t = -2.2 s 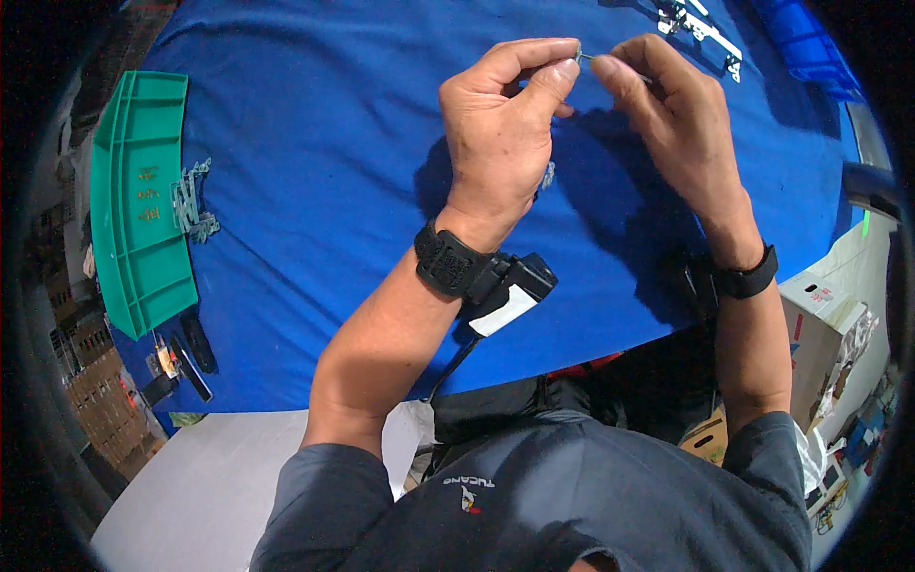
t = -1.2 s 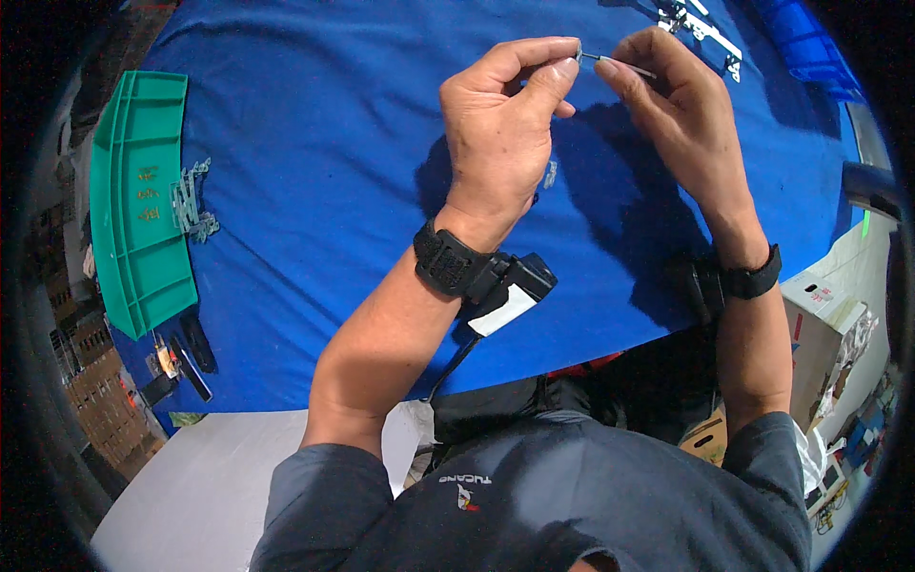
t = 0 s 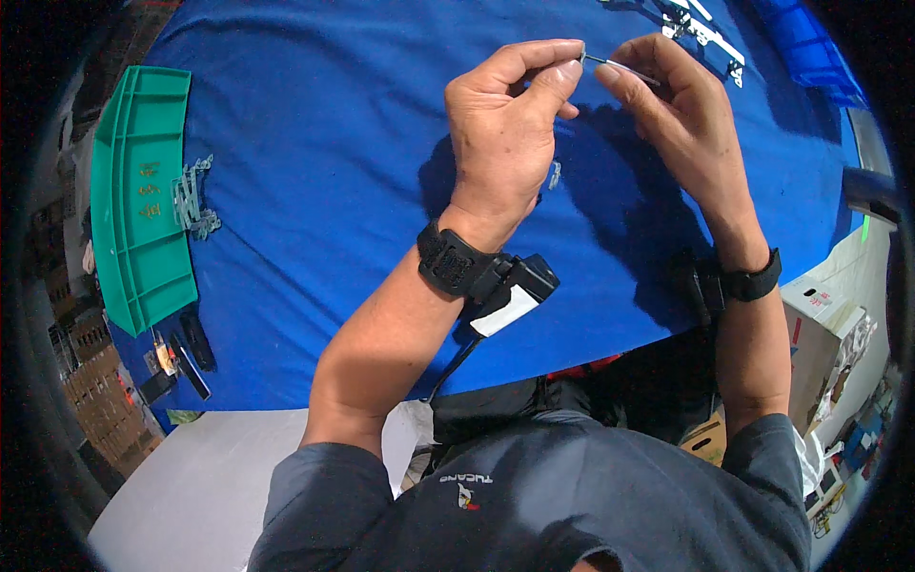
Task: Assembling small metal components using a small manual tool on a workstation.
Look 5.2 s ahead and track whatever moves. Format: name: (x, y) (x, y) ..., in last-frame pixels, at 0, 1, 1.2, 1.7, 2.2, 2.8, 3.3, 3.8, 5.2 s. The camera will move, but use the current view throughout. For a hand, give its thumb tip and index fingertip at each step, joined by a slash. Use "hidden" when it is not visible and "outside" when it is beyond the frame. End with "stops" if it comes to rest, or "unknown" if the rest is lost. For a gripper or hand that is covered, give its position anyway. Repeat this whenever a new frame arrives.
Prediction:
small thin metal screwdriver: (623, 69) (611, 66) (601, 60) (607, 65) (623, 70) (628, 72) (602, 65) (623, 71) (591, 61)
right hand: (609, 71)/(617, 72) (613, 62)/(635, 89) (616, 64)/(627, 77) (615, 70)/(628, 72) (608, 59)/(618, 66) (608, 62)/(623, 73) (609, 70)/(630, 92) (608, 65)/(623, 79) (603, 75)/(624, 66)

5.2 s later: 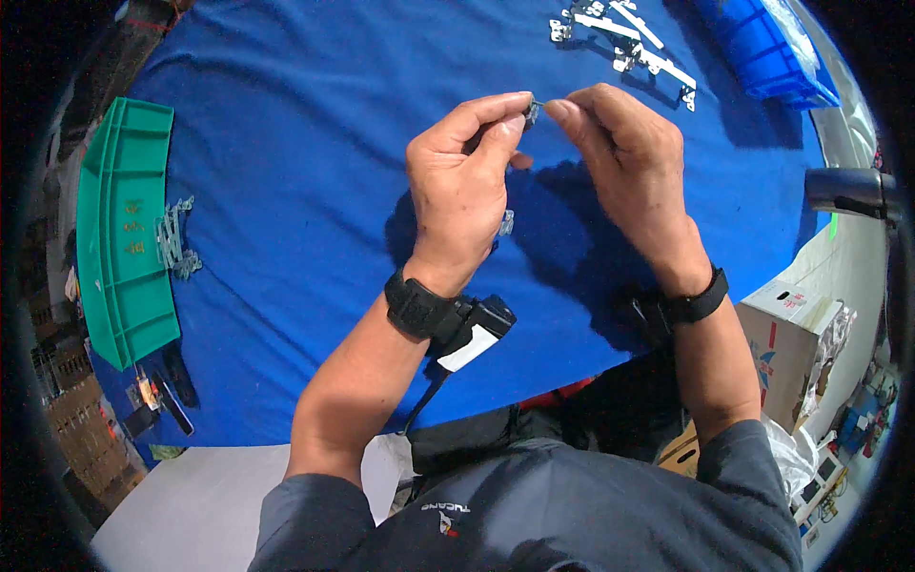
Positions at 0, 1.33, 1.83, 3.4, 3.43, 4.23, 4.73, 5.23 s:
silver metal hinge bracket: (530, 116) (536, 115) (536, 116) (529, 114) (528, 114) (544, 127) (527, 102) (504, 144)
small thin metal screwdriver: (543, 104) (550, 97) (550, 98) (547, 100) (546, 100) (571, 96) (586, 94) (581, 104)
left hand: (519, 117)/(528, 97) (523, 110)/(537, 92) (527, 108)/(542, 92) (518, 108)/(532, 92) (518, 109)/(532, 93) (527, 129)/(507, 79) (425, 93)/(477, 70) (477, 98)/(485, 70)
right hand: (555, 117)/(575, 106) (561, 113)/(571, 96) (559, 108)/(573, 108) (556, 111)/(564, 113) (555, 113)/(564, 113) (559, 130)/(575, 111) (585, 102)/(596, 114) (532, 168)/(548, 174)

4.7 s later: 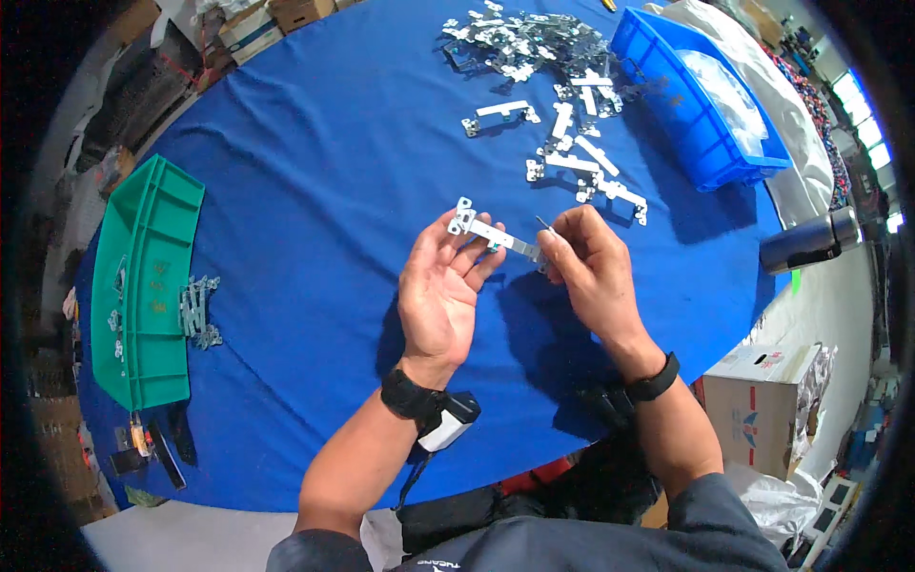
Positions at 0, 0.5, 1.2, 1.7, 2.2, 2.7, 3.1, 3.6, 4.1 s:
silver metal hinge bracket: (499, 237) (481, 273) (496, 247) (495, 250) (497, 252) (502, 253) (499, 253) stops
small thin metal screwdriver: (546, 226) (542, 236) (535, 251) (521, 251) (526, 254) (513, 253) (529, 257) (512, 251) (535, 250)
left hand: (422, 231)/(462, 210) (460, 237)/(468, 210) (495, 256)/(494, 236) (493, 264)/(491, 243) (496, 265)/(493, 244) (502, 269)/(499, 247) (497, 265)/(495, 245) (494, 260)/(494, 242) (488, 257)/(493, 240)
right hand: (545, 234)/(554, 241) (502, 292)/(516, 295) (528, 258)/(535, 250) (519, 257)/(531, 251) (514, 258)/(529, 251) (515, 262)/(534, 260) (512, 260)/(534, 258) (517, 261)/(533, 253) (525, 257)/(535, 249)

